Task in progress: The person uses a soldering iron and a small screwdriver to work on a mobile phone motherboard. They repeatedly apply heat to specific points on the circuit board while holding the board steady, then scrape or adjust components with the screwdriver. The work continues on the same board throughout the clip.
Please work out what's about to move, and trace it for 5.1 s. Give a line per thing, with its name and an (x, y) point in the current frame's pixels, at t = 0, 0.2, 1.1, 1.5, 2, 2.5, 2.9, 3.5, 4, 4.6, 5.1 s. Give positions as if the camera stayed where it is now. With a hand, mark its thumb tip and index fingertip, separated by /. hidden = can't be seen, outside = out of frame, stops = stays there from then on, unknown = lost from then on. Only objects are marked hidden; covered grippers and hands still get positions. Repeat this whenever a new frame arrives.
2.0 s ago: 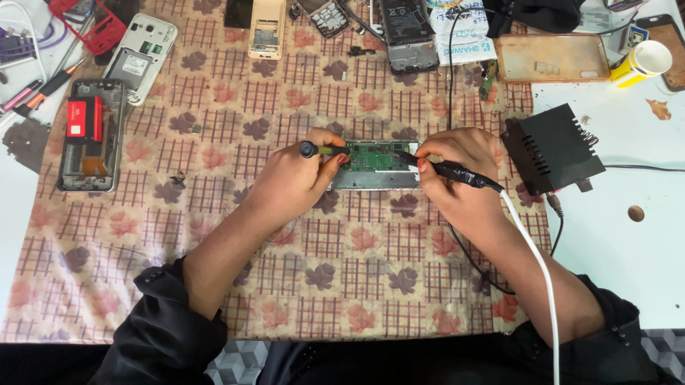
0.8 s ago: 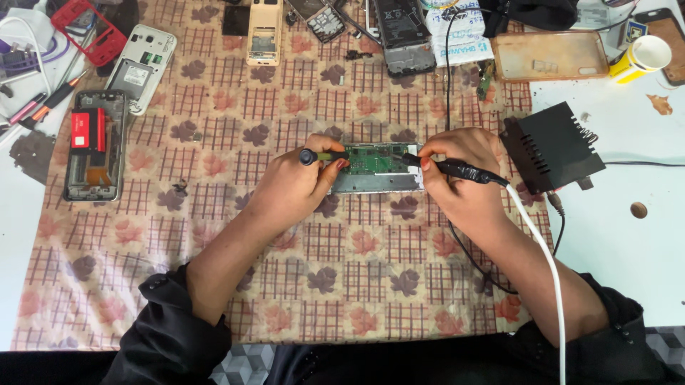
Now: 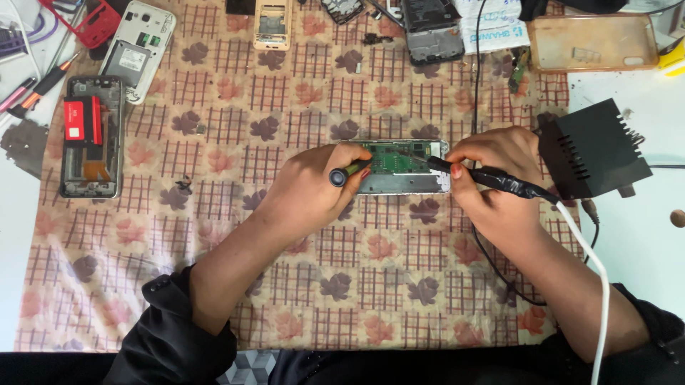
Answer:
black soldering iron with white cord: (488, 176) (488, 176) (497, 170) (492, 174) (486, 180) (482, 183) (481, 183) (480, 184) (476, 187) stops
right hand: (452, 162)/(455, 159) (450, 161)/(453, 158) (463, 162)/(467, 162) (453, 164)/(459, 162) (453, 170)/(456, 167) (449, 173)/(453, 169) (449, 171)/(453, 169) (449, 171)/(452, 168) (448, 177)/(453, 175) stops

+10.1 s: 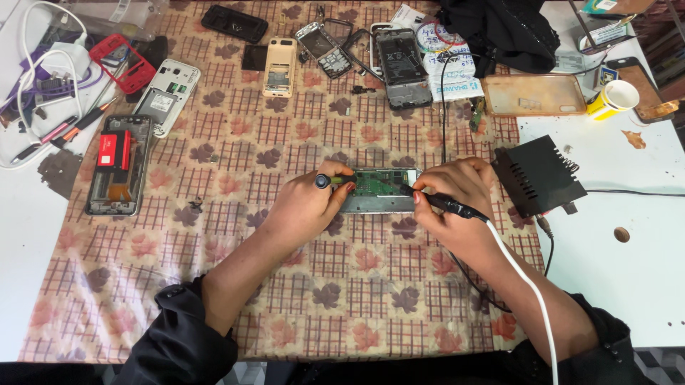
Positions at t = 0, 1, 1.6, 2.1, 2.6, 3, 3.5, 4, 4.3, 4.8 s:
black soldering iron with white cord: (440, 201) (445, 198) (441, 204) (441, 204) (439, 204) (443, 197) (449, 191) (457, 187) stops
right hand: (417, 195)/(421, 189) (420, 192)/(423, 187) (417, 197)/(422, 191) (418, 196)/(423, 192) (416, 196)/(420, 191) (420, 193)/(422, 187) (422, 187)/(425, 182) (434, 185)/(435, 182) stops

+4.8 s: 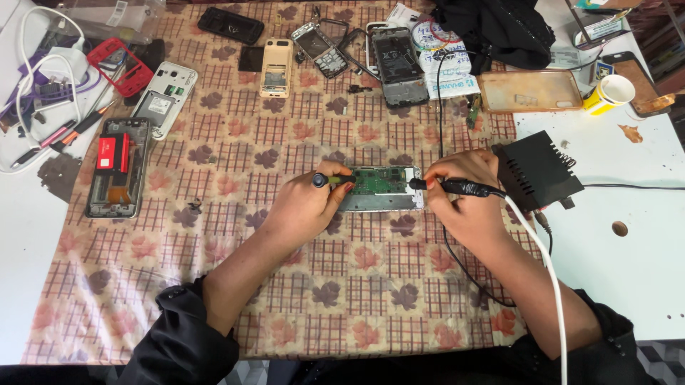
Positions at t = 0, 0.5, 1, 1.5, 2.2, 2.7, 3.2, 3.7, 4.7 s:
black soldering iron with white cord: (454, 186) (453, 187) (454, 187) (460, 173) (457, 174) (461, 178) (457, 184) (448, 196) (457, 190)
right hand: (430, 183)/(432, 180) (430, 183)/(431, 180) (432, 181)/(431, 180) (439, 170)/(439, 170) (436, 176)/(437, 175) (438, 176)/(440, 176) (433, 182)/(435, 178) (426, 189)/(430, 188) (434, 184)/(435, 184)

